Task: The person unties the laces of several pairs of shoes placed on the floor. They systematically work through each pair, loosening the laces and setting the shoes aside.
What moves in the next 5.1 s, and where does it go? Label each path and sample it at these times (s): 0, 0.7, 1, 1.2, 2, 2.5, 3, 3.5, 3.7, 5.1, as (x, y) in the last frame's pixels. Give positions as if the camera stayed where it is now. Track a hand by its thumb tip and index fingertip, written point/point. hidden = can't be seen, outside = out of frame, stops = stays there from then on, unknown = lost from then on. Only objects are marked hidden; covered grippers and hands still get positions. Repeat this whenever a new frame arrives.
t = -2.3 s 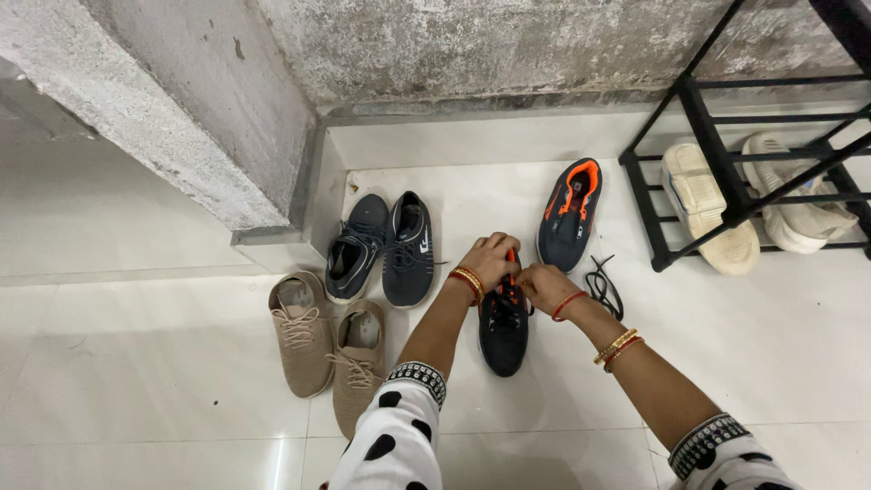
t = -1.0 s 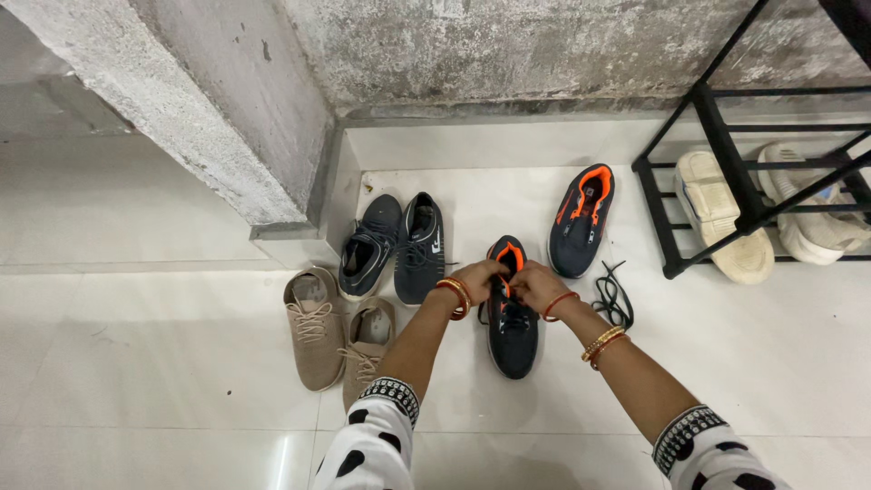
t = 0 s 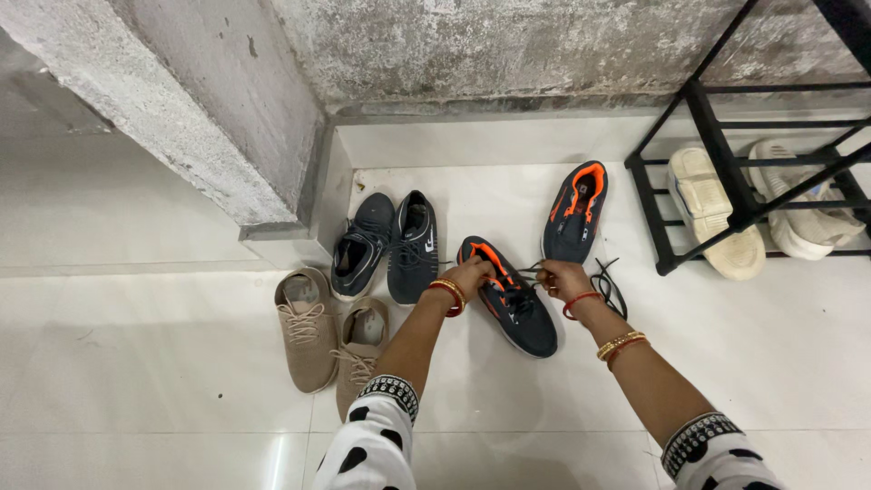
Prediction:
black shoelace: (520, 291) (520, 290) (521, 292) (516, 297) (518, 280) (516, 282) (519, 300) (512, 312) (516, 306) (514, 297)
right hand: (542, 262)/(538, 270) (524, 271)/(524, 260) (534, 275)/(531, 260) (507, 284)/(515, 284) (507, 287)/(505, 288) (513, 288)/(508, 285) (510, 296)/(521, 315) (514, 282)/(508, 281) (526, 267)/(519, 264) (527, 257)/(530, 254)

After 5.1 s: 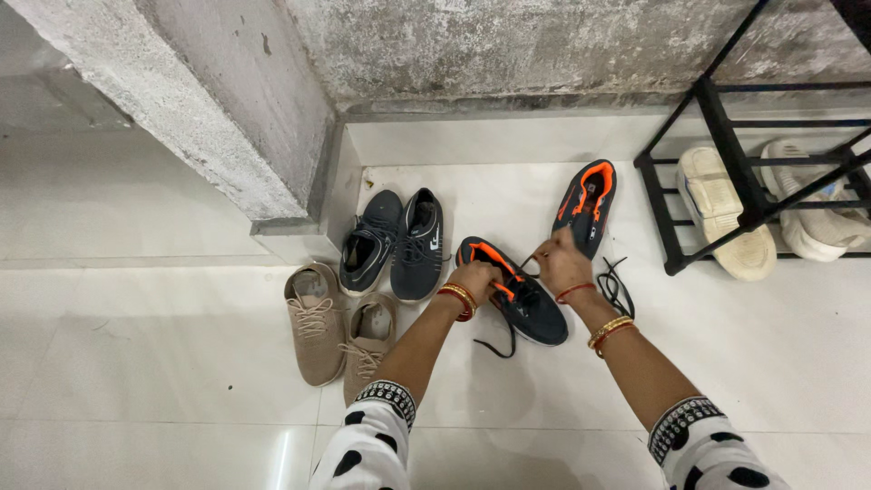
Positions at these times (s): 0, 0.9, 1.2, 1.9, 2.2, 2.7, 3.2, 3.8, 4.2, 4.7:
black shoelace: (523, 295) (526, 292) (526, 294) (511, 306) (509, 303) (512, 308) (510, 315) (511, 326) stops
left hand: (491, 291)/(498, 284) (492, 293)/(499, 286) (494, 298)/(500, 287) (492, 302)/(510, 264) (492, 304)/(509, 264) (492, 301)/(508, 261) (490, 302)/(505, 263) (492, 296)/(506, 261) (493, 296)/(508, 261) (496, 298)/(505, 274)
right hand: (536, 256)/(539, 253) (547, 257)/(552, 259) (548, 274)/(555, 263) (518, 321)/(519, 314) (510, 287)/(521, 288) (519, 335)/(524, 333) (508, 277)/(515, 280) (509, 292)/(521, 299) (510, 297)/(514, 301) (520, 290)/(520, 287)

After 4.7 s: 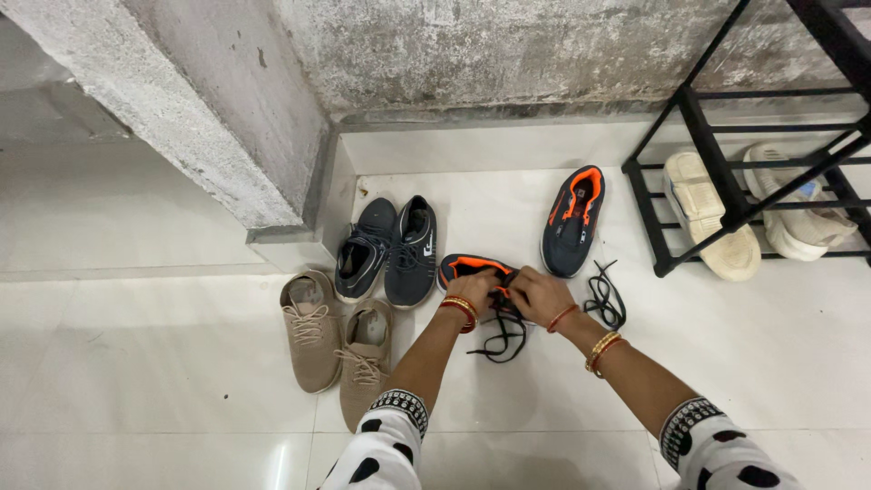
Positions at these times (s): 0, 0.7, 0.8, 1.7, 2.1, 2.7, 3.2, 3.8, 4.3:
black shoelace: (504, 332) (498, 337) (497, 336) (492, 338) (498, 315) (497, 313) (489, 330) (491, 328) (496, 336)
right hand: (512, 292)/(513, 290) (521, 287)/(511, 273) (513, 295)/(508, 290) (511, 284)/(515, 284) (545, 279)/(545, 265) (540, 285)/(537, 281) (504, 289)/(507, 290) (504, 288)/(511, 294) (509, 315)/(521, 318)

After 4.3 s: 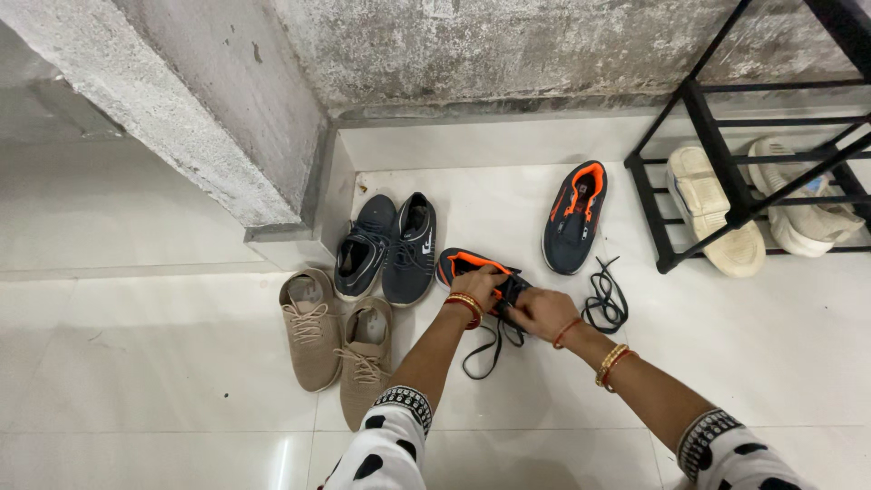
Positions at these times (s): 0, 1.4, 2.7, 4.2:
black shoelace: (498, 333) (503, 339) (506, 343) (517, 338)
left hand: (493, 300)/(505, 277) (493, 300)/(506, 275) (489, 304)/(495, 296) (489, 302)/(495, 297)
right hand: (511, 312)/(523, 315) (522, 323)/(526, 324) (508, 300)/(508, 293) (536, 288)/(535, 273)

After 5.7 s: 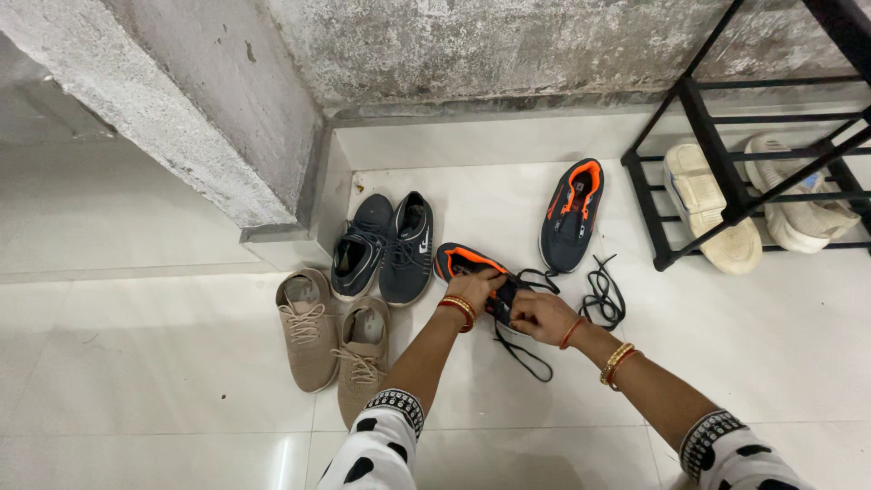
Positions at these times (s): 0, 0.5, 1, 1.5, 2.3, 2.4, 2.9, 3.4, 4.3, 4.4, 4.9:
black shoelace: (514, 333) (513, 337) (515, 338) (511, 333) (512, 338) (521, 349) (517, 352) (524, 350) (523, 347) (523, 346) (511, 337)
left hand: (485, 299)/(505, 275) (484, 293)/(504, 275) (486, 297)/(503, 273) (486, 299)/(503, 276) (486, 299)/(503, 275) (487, 299)/(503, 275) (484, 299)/(499, 277) (483, 295)/(493, 276) (491, 301)/(498, 293) (490, 301)/(497, 297) (486, 301)/(490, 301)
right hand: (514, 325)/(519, 321) (510, 304)/(513, 303) (512, 301)/(525, 303) (524, 353)/(528, 351) (524, 352)/(532, 348) (519, 331)/(528, 330) (518, 333)/(521, 328) (512, 299)/(522, 300) (515, 301)/(511, 297) (517, 294)/(515, 292) (546, 283)/(532, 270)

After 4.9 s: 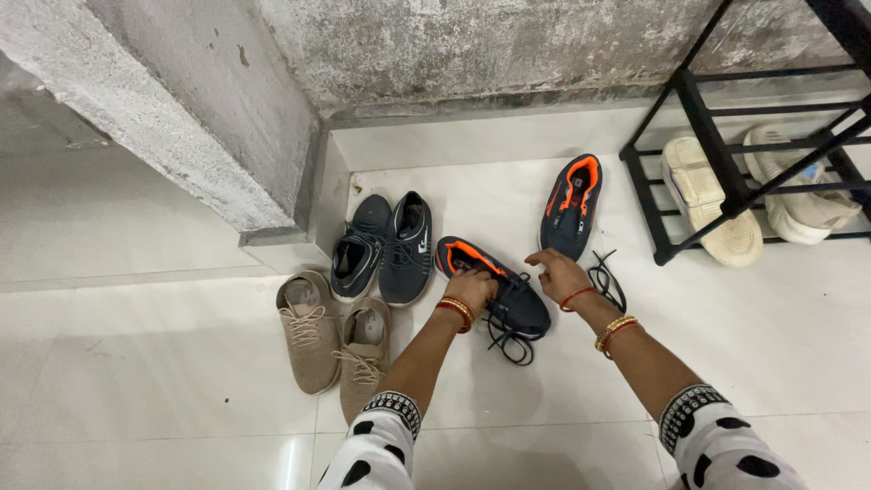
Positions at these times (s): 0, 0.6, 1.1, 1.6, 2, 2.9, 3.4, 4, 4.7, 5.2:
dark sneaker with orange lining: (495, 287) (495, 287) (492, 287) (488, 282) (488, 282) (487, 279) (487, 277) (486, 278) (489, 272) (526, 211)
black shoelace: (510, 333) (510, 327) (507, 310) (505, 297) (502, 303) (525, 289) (564, 287) (575, 298) (567, 288) (567, 288)
left hand: (484, 298)/(489, 298) (482, 298)/(488, 296) (480, 294)/(487, 295) (476, 286)/(483, 288) (476, 288)/(480, 288) (484, 292)/(489, 291) (481, 292)/(488, 290) (480, 292)/(487, 290) (502, 314)/(476, 285) (500, 256)/(496, 231)
right hand: (544, 279)/(530, 266) (538, 276)/(533, 273) (554, 259)/(555, 248) (569, 283)/(563, 268) (522, 285)/(528, 287) (525, 291)/(524, 289) (576, 291)/(575, 267) (589, 281)/(592, 288) (511, 289)/(490, 260) (531, 229)/(541, 202)

